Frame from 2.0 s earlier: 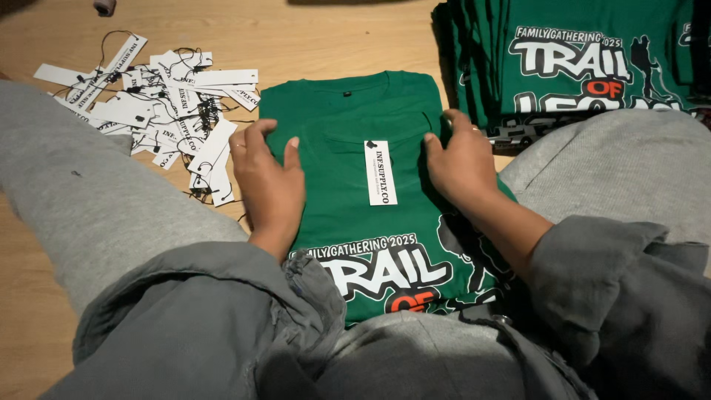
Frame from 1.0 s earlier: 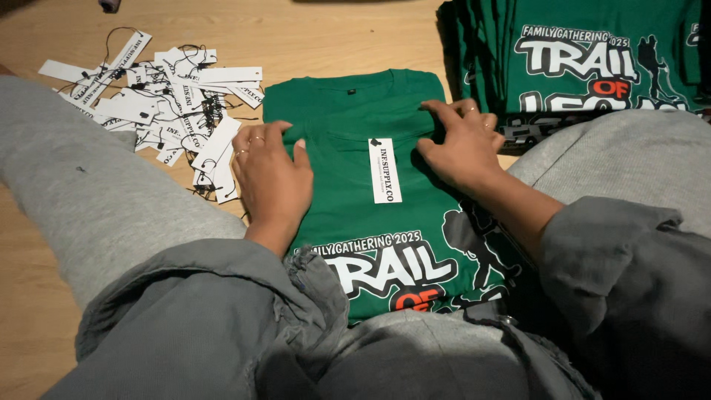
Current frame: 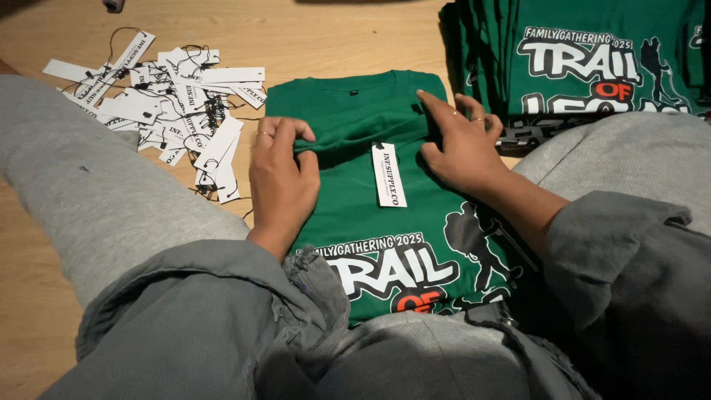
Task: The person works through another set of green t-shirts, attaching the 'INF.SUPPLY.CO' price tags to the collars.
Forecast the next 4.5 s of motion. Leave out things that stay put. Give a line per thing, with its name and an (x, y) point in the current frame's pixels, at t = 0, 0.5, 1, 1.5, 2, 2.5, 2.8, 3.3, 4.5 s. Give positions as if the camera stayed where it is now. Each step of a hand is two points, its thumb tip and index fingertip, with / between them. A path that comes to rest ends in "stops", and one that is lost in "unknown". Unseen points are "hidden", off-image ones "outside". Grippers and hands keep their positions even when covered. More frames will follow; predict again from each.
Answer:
folded green printed t-shirt: (389, 226) (389, 226) (390, 225) (388, 222) (388, 216) (386, 214) (385, 213) (386, 202) (381, 192)
left hand: (303, 157)/(308, 143) (286, 147)/(264, 114) (285, 137)/(266, 113) (281, 137)/(266, 134) (291, 144)/(269, 145) (274, 132)/(267, 126) (283, 138)/(254, 136) (293, 150)/(293, 118) (308, 151)/(307, 133)
right hand: (431, 149)/(421, 98) (443, 128)/(453, 97) (438, 120)/(457, 111) (452, 128)/(478, 98) (440, 123)/(462, 96) (438, 123)/(440, 98) (441, 124)/(478, 84) (445, 142)/(432, 118) (441, 141)/(436, 133)

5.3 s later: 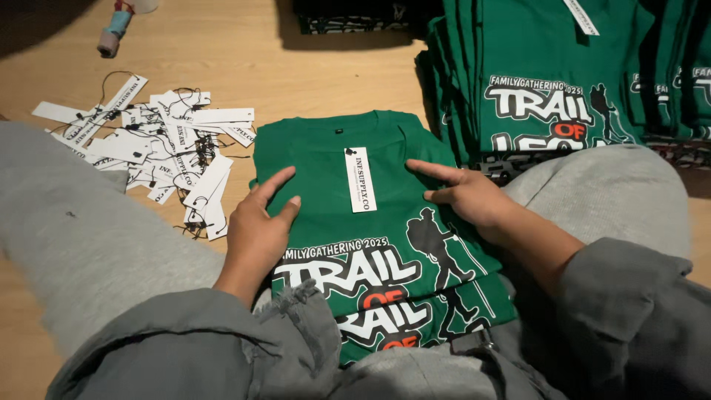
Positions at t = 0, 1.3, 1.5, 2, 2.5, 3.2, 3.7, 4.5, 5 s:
folded green printed t-shirt: (367, 228) (399, 163) (451, 101) (589, 32) (561, 56) (557, 66) stops
folded green printed t-shirt: (391, 322) (391, 322) (391, 322) (391, 322) (391, 322) (391, 322) (368, 271) (366, 224) (364, 221)
left hand: (296, 202)/(292, 168) (320, 116)/(320, 88) (380, 45)/(384, 11) outside (519, 65)/(497, 12) (341, 170)/(324, 146) (303, 189)/(290, 145) (290, 138)/(268, 126) (297, 160)/(261, 143)
right hand: (414, 200)/(399, 163) (460, 136)/(438, 100) (528, 82)/(504, 40) (674, 7)/outside (631, 74)/(638, 53) (404, 168)/(395, 143) (388, 179)/(382, 118) (388, 112)/(401, 87) (401, 146)/(429, 164)

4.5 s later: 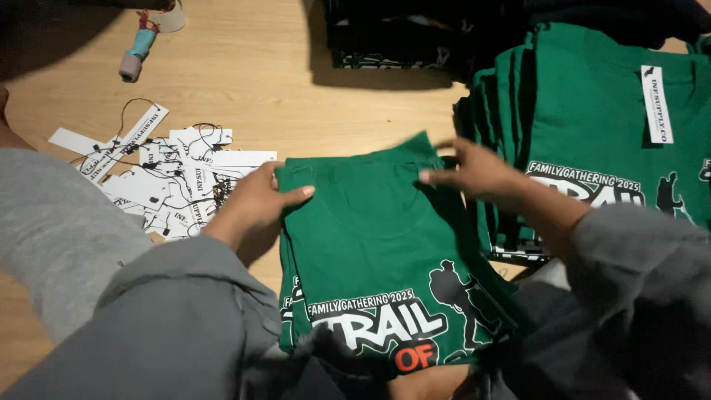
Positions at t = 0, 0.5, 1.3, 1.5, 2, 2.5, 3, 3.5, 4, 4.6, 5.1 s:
folded green printed t-shirt: (383, 272) (382, 270) (375, 272) (377, 280) (368, 314) stops
small stack of folded green t-shirts: (292, 300) (292, 300) (371, 280) (373, 289) (267, 322) stops
left hand: (316, 195)/(293, 173) (321, 221)/(284, 195) (327, 214)/(282, 230) (324, 230)/(289, 247) (375, 240)/(370, 207) (374, 244)/(370, 211) (252, 213)/(255, 203) (246, 210)/(243, 209) (377, 235)/(376, 237) (378, 237)/(375, 236) (306, 227)/(290, 227)
right hand: (424, 180)/(439, 147) (433, 210)/(459, 226) (411, 239)/(462, 219) (427, 253)/(448, 241) (383, 238)/(381, 206) (392, 256)/(375, 223) (388, 258)/(358, 223) (389, 259)/(359, 224) (394, 251)/(385, 204) (386, 243)/(382, 236) (392, 238)/(390, 237)

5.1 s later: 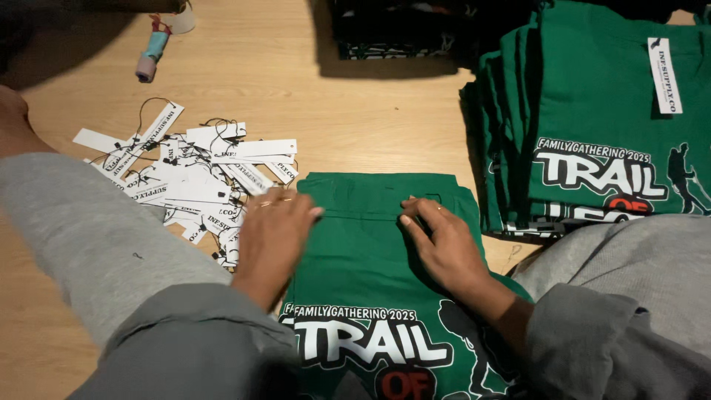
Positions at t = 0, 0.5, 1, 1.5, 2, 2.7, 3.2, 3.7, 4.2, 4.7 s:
white price tag with black string: (264, 211) (257, 209) (267, 212) (283, 208) (287, 209) (284, 204) (310, 222) (311, 221) (307, 220) (299, 218)
left hand: (320, 213)/(305, 214) (242, 223)/(254, 197) (195, 198)/(206, 197) (218, 202)/(194, 199) (312, 212)/(307, 201) (213, 204)/(204, 201) (139, 217)/(145, 212) (270, 202)/(264, 200) (397, 218)/(395, 215) (367, 199)/(371, 193)
right hand: (405, 219)/(403, 219) (408, 216)/(405, 217) (422, 214)/(421, 219) (428, 201)/(420, 211) (421, 205)/(416, 214) (421, 205)/(417, 216) (422, 207)/(417, 215) (414, 214)/(413, 210) (411, 217)/(409, 215) (392, 194)/(389, 186)

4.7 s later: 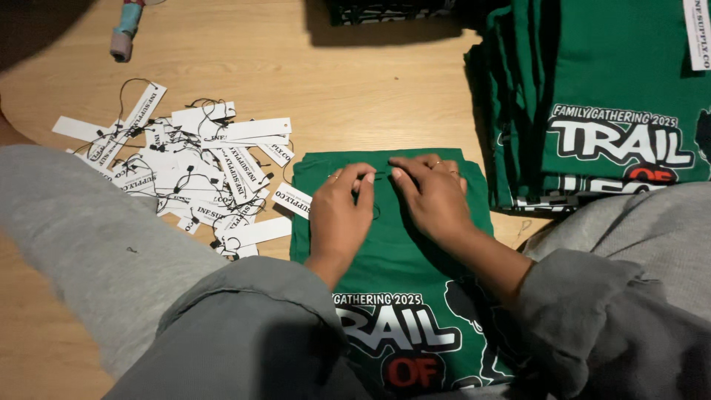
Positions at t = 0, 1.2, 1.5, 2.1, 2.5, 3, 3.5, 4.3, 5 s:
left hand: (368, 179)/(373, 173) (372, 183)/(375, 179) (374, 184)/(376, 181) (374, 187)/(377, 184) (373, 185)/(376, 182) (374, 186)/(376, 185) (379, 188)/(381, 186) (383, 188)/(383, 181) (387, 190)/(389, 186)
right hand: (395, 172)/(392, 163) (398, 183)/(396, 178) (394, 187)/(397, 177) (392, 187)/(399, 174) (392, 189)/(398, 175) (392, 188)/(398, 173) (394, 191)/(399, 174) (392, 191)/(397, 181) (394, 197)/(403, 181)

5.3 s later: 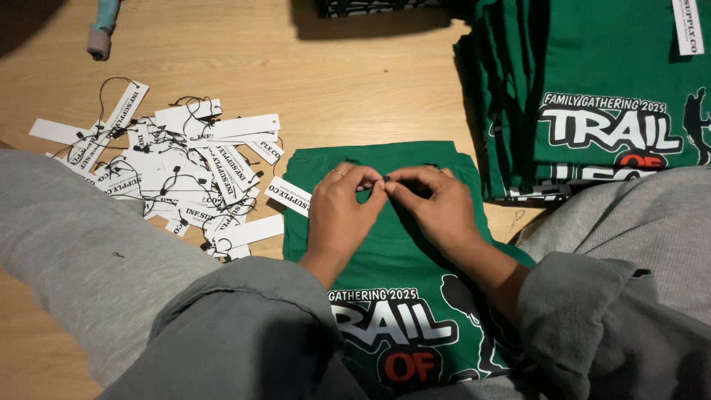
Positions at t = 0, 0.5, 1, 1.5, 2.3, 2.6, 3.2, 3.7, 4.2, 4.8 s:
white price tag with black string: (292, 197) (292, 196) (292, 195) (292, 195) (294, 197) (303, 205) (370, 183) (398, 204) (388, 198) (386, 179)
left hand: (380, 186)/(378, 183) (380, 187)/(378, 183) (381, 189)/(379, 185) (380, 189)/(379, 186) (378, 187)/(376, 182) (377, 186)/(379, 181) (369, 177)/(371, 158) (393, 197)/(390, 172) (415, 236)/(395, 170) (389, 181)/(391, 171)
right hand: (387, 187)/(391, 175) (390, 185)/(393, 177) (393, 178)/(393, 175) (389, 184)/(391, 177) (410, 168)/(409, 164) (464, 142)/(460, 142) (396, 181)/(409, 153) (409, 183)/(409, 181) (440, 175)/(439, 173) (415, 190)/(411, 186)

